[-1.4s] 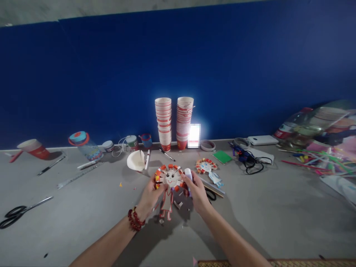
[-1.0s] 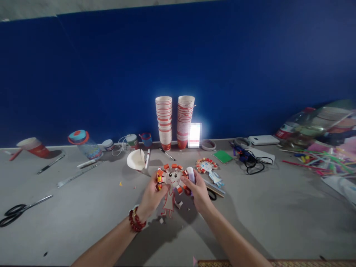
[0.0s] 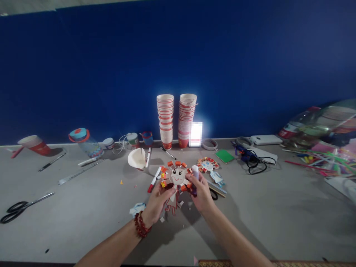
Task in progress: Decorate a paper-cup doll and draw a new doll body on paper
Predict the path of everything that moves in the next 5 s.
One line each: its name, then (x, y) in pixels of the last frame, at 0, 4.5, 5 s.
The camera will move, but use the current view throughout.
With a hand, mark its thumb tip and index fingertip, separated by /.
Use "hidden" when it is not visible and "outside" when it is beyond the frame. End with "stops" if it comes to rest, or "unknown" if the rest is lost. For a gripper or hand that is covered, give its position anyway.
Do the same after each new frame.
paper-cup doll with red-outlined dress: (177, 182) hidden (164, 143)

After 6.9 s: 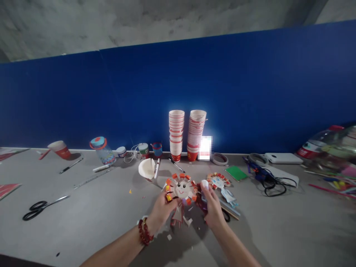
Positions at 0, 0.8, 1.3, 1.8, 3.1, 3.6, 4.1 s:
cut red patterned paper cup: (147, 168) (147, 168) (142, 166) (142, 172) (136, 165) stops
left hand: (183, 198)/(179, 189) (160, 188)/(159, 173) (140, 164)/(139, 165) (139, 160)/(137, 157) (155, 179)/(157, 174) unknown
right hand: (199, 184)/(199, 186) (195, 187)/(200, 186) (194, 187)/(200, 187) (194, 188)/(199, 187) (196, 186)/(201, 186) (193, 189)/(199, 186) (194, 188)/(200, 185)

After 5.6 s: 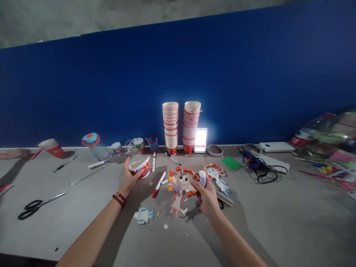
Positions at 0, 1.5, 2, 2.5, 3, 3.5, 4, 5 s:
cut red patterned paper cup: (140, 168) hidden (145, 176) (146, 176) (148, 175) (148, 173) (142, 167) (126, 145)

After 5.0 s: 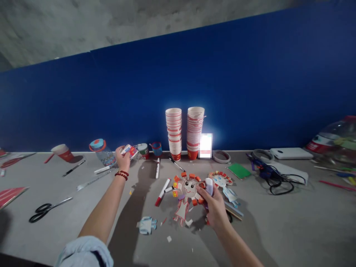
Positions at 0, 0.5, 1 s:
cut red patterned paper cup: (130, 151) (131, 159) (128, 160)
left hand: (126, 148)/(123, 146) (130, 156)/(127, 154) (125, 159)/(122, 155)

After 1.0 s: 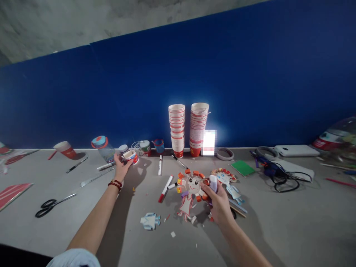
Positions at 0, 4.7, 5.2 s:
paper-cup doll with red-outlined dress: (192, 189) hidden (155, 150)

